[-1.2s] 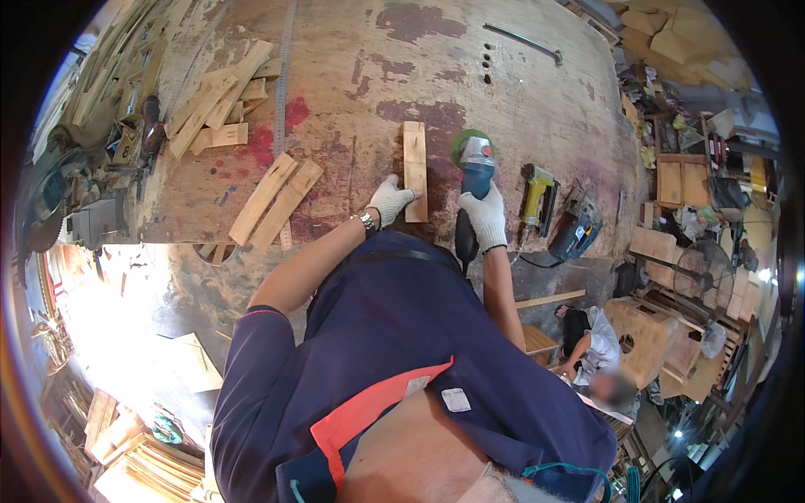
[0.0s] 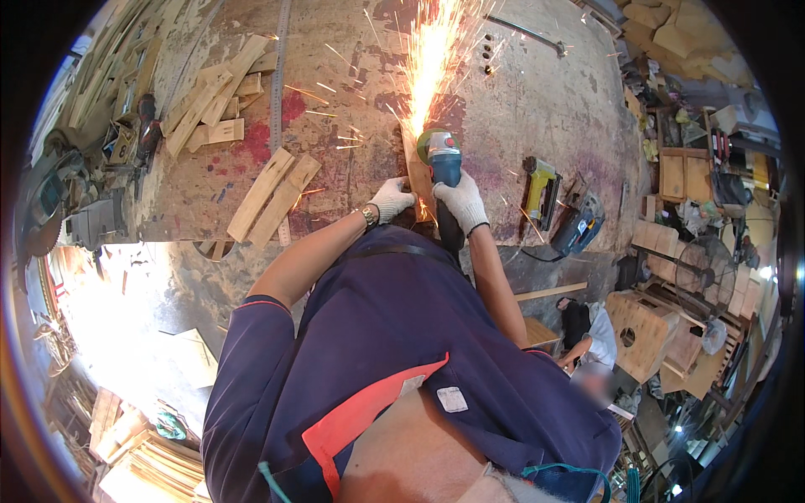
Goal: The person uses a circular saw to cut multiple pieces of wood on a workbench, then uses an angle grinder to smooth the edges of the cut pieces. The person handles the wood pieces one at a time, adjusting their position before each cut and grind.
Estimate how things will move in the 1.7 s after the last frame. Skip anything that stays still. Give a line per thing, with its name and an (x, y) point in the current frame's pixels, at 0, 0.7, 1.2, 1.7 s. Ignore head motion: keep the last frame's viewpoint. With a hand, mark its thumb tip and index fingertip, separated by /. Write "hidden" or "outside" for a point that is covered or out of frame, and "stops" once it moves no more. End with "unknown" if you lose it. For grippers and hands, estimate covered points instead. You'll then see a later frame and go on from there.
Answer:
blue angle grinder with green disc: (444, 163) (443, 163) (483, 161) (485, 166)
light wooden plank piece: (418, 172) (417, 171) (387, 153) (269, 183)
left hand: (421, 199)/(421, 188) (421, 200)/(422, 188) (370, 182)/(362, 174) (241, 187)/(234, 173)
right hand: (436, 188)/(442, 179) (434, 188)/(441, 179) (466, 185)/(472, 176) (471, 189)/(475, 180)

